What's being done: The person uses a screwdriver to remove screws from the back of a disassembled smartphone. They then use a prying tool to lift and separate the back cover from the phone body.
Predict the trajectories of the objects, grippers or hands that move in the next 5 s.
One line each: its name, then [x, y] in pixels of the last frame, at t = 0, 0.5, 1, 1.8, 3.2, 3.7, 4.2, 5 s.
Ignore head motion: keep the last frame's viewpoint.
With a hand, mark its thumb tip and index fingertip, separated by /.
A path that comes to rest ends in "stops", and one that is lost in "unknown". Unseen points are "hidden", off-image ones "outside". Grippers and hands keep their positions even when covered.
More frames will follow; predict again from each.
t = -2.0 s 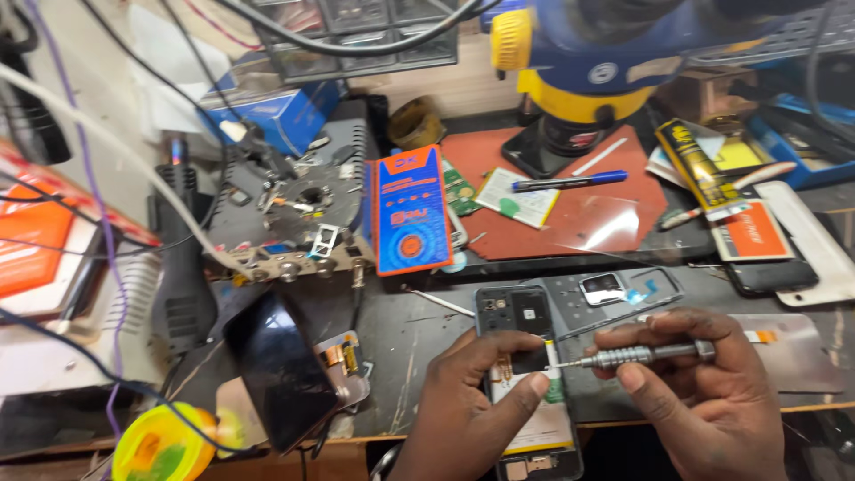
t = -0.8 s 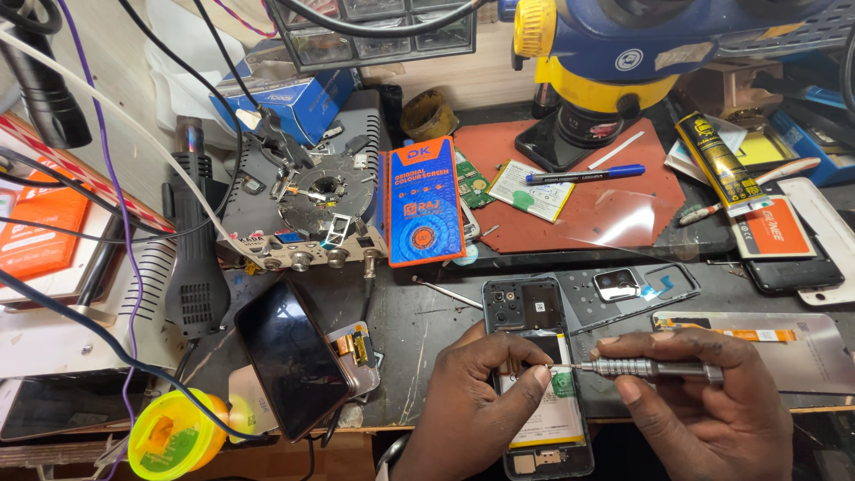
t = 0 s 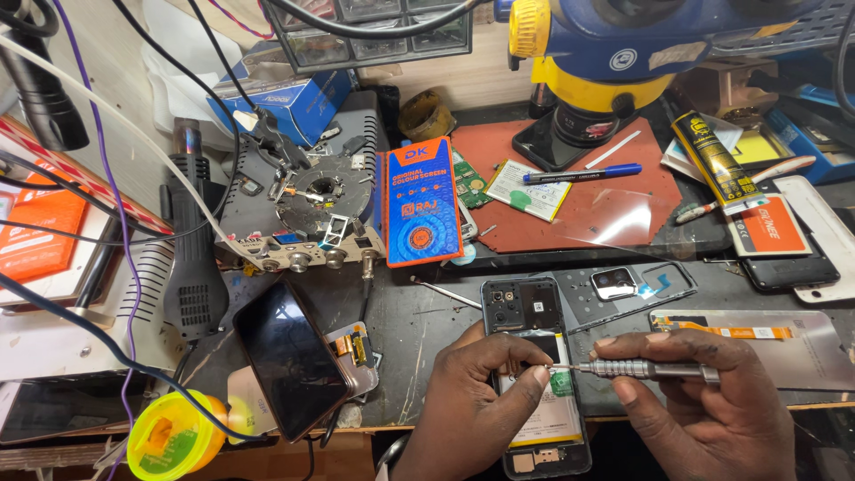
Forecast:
silver precision screwdriver: [639, 369] [658, 364] [684, 324] [706, 288] [659, 316] [729, 289] [698, 345] [736, 397]
opened smartphone with exposed battery: [533, 377] [551, 373] [581, 372] [629, 345] [587, 375] [606, 370] [596, 378] [612, 412]
left hand: [542, 378]/[546, 371] [561, 378]/[558, 362] [582, 376]/[588, 319] [626, 348]/[627, 294] [587, 378]/[589, 318] [602, 372]/[603, 312] [612, 383]/[608, 363] [636, 418]/[628, 407]
right hand: [630, 385]/[659, 344] [646, 378]/[682, 338] [672, 344]/[703, 294] [693, 314]/[693, 271] [641, 338]/[653, 275] [716, 305]/[749, 259] [693, 369]/[711, 314] [718, 428]/[750, 369]

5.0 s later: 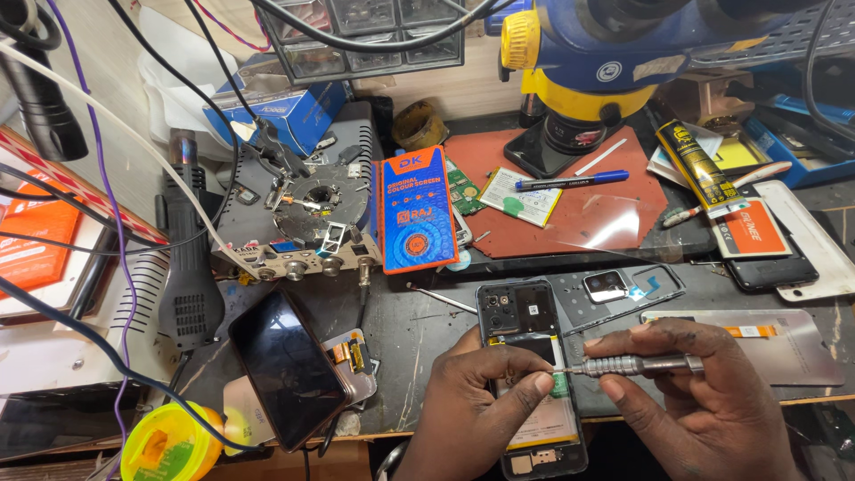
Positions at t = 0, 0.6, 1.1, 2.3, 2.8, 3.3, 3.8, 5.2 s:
silver precision screwdriver: [631, 365] [583, 307] [565, 302] [596, 313] [579, 328] [631, 287] [616, 355] [656, 452]
opened smartphone with exposed battery: [530, 379] [525, 383] [528, 377] [543, 402] [542, 413] [534, 403] [520, 399] [459, 355]
left hand: [548, 383]/[545, 375] [525, 389]/[531, 349] [530, 386]/[535, 345] [540, 418]/[555, 376] [536, 431]/[552, 388] [531, 411]/[543, 375] [535, 397]/[536, 374] [477, 378]/[461, 325]
right hand: [619, 392]/[640, 341] [576, 332]/[591, 280] [560, 333]/[564, 272] [566, 340]/[579, 276] [566, 367]/[578, 293] [615, 306]/[635, 260] [617, 379]/[628, 326] [634, 467]/[689, 402]

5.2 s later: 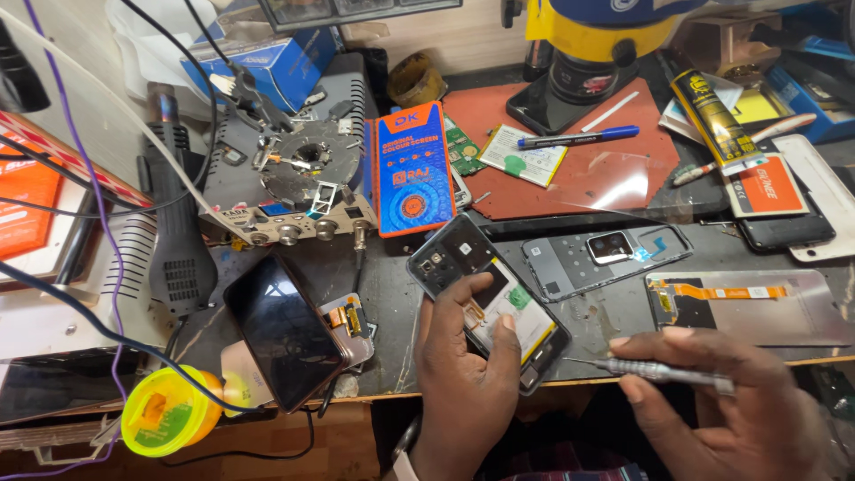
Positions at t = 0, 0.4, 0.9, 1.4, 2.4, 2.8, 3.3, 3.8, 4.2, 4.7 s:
silver precision screwdriver: [652, 370] [620, 350] [589, 339] [589, 363] [648, 401] [584, 373] [670, 298] [605, 271] [600, 307] [563, 334]
opened smartphone with exposed battery: [488, 302] [482, 288] [473, 279] [473, 299] [461, 361] [483, 336] [445, 281] [438, 271] [448, 275] [452, 280]
left hand: [503, 320]/[488, 277] [498, 303]/[481, 260] [489, 298]/[465, 253] [486, 318]/[464, 270] [476, 370]/[443, 310] [507, 421]/[406, 288] [490, 365]/[466, 281] [485, 344]/[478, 305] [492, 346]/[486, 309] [491, 357]/[489, 340]
right hand: [634, 384]/[679, 328] [606, 369]/[633, 320] [576, 359]/[590, 306] [580, 384]/[586, 338] [603, 412]/[629, 321] [546, 386]/[531, 363] [649, 299]/[667, 274] [595, 283]/[613, 256] [607, 323]/[622, 294] [578, 351]/[590, 322]

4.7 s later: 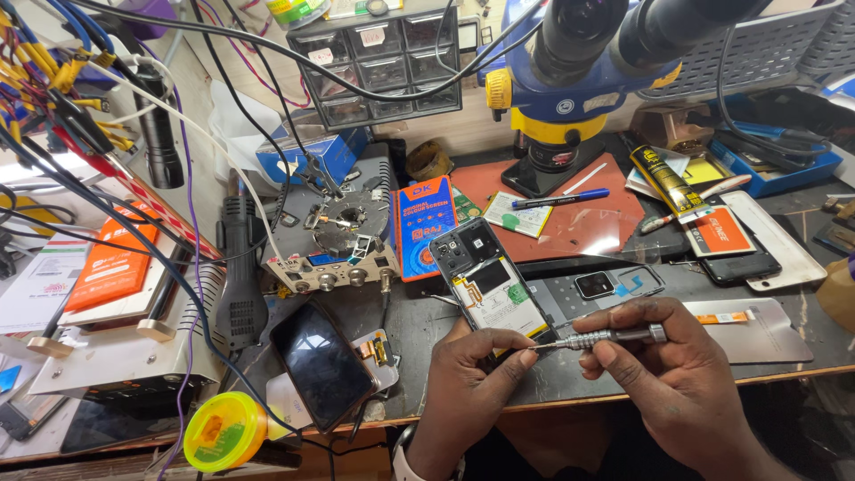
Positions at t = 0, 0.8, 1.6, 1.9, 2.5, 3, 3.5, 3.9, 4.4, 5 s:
silver precision screwdriver: [596, 338] [617, 341] [599, 336] [602, 342] [658, 298] [649, 289] [638, 310] [635, 310] [642, 317] [612, 350]
opened smartphone with exposed battery: [492, 291] [495, 295] [501, 299] [500, 300] [499, 299] [490, 296] [492, 299] [498, 299] [500, 297] [502, 305]
left hand: [532, 358]/[529, 344] [536, 354]/[526, 327] [544, 358]/[534, 327] [543, 359]/[531, 325] [544, 357]/[531, 322] [537, 354]/[522, 319] [538, 352]/[525, 321] [541, 354]/[531, 329] [541, 356]/[532, 331] [539, 372]/[538, 359]
right hand: [611, 352]/[619, 325] [617, 361]/[629, 326] [585, 361]/[598, 308] [590, 361]/[597, 315] [632, 315]/[662, 278] [641, 298]/[655, 262] [630, 319]/[643, 279] [627, 319]/[642, 283] [633, 327]/[646, 288] [610, 368]/[618, 324]

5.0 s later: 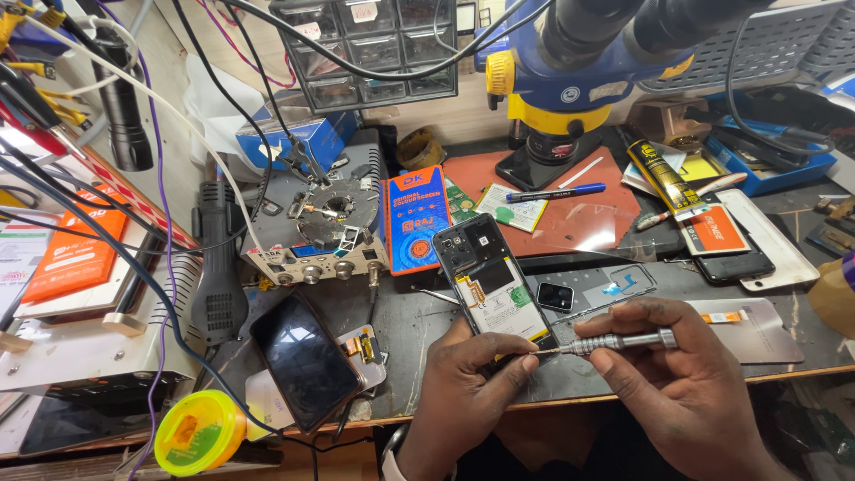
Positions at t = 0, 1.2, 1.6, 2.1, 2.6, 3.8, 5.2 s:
silver precision screwdriver: [609, 343] [614, 355] [599, 348] [599, 350] [603, 356] [711, 300] [586, 342]
opened smartphone with exposed battery: [493, 293] [488, 299] [485, 300] [486, 299] [487, 295] [477, 299] [470, 284]
left hand: [531, 365]/[531, 351] [528, 364]/[522, 339] [525, 361]/[519, 335] [527, 359]/[519, 334] [524, 361]/[516, 331] [520, 370]/[511, 340] [514, 361]/[502, 321]
right hand: [606, 362]/[617, 316] [594, 368]/[621, 326] [581, 368]/[603, 319] [590, 373]/[602, 323] [580, 371]/[603, 322] [688, 306]/[719, 273] [578, 364]/[595, 321]

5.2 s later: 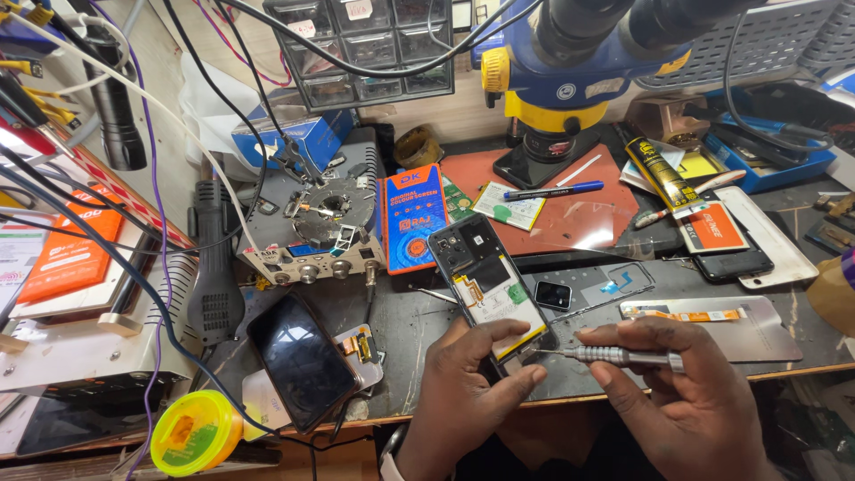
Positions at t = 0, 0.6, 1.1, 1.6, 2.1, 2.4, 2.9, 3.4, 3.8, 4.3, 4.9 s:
silver precision screwdriver: [615, 355] [592, 359] [574, 363] [579, 355] [572, 350] [574, 350] [577, 359] [676, 288] [623, 352] [590, 352] [582, 365]
opened smartphone with exposed battery: [490, 294] [488, 293] [488, 294] [488, 294] [485, 294] [483, 293] [483, 293] [475, 293] [483, 288] [477, 280] [485, 284]
left hand: [539, 375]/[525, 332] [537, 376]/[525, 326] [535, 373]/[524, 323] [534, 373]/[518, 319] [529, 370]/[518, 318] [528, 372]/[517, 318] [532, 373]/[518, 318] [527, 376]/[518, 345] [529, 359]/[522, 332] [516, 354]/[514, 341] [531, 368]/[515, 318]
right hand: [606, 378]/[624, 334] [583, 380]/[599, 333] [567, 388]/[579, 335] [563, 379]/[581, 339] [558, 371]/[578, 322] [563, 376]/[581, 327] [557, 370]/[576, 332] [660, 294]/[684, 267] [622, 369]/[638, 338] [588, 372]/[598, 339] [579, 385]/[589, 346]

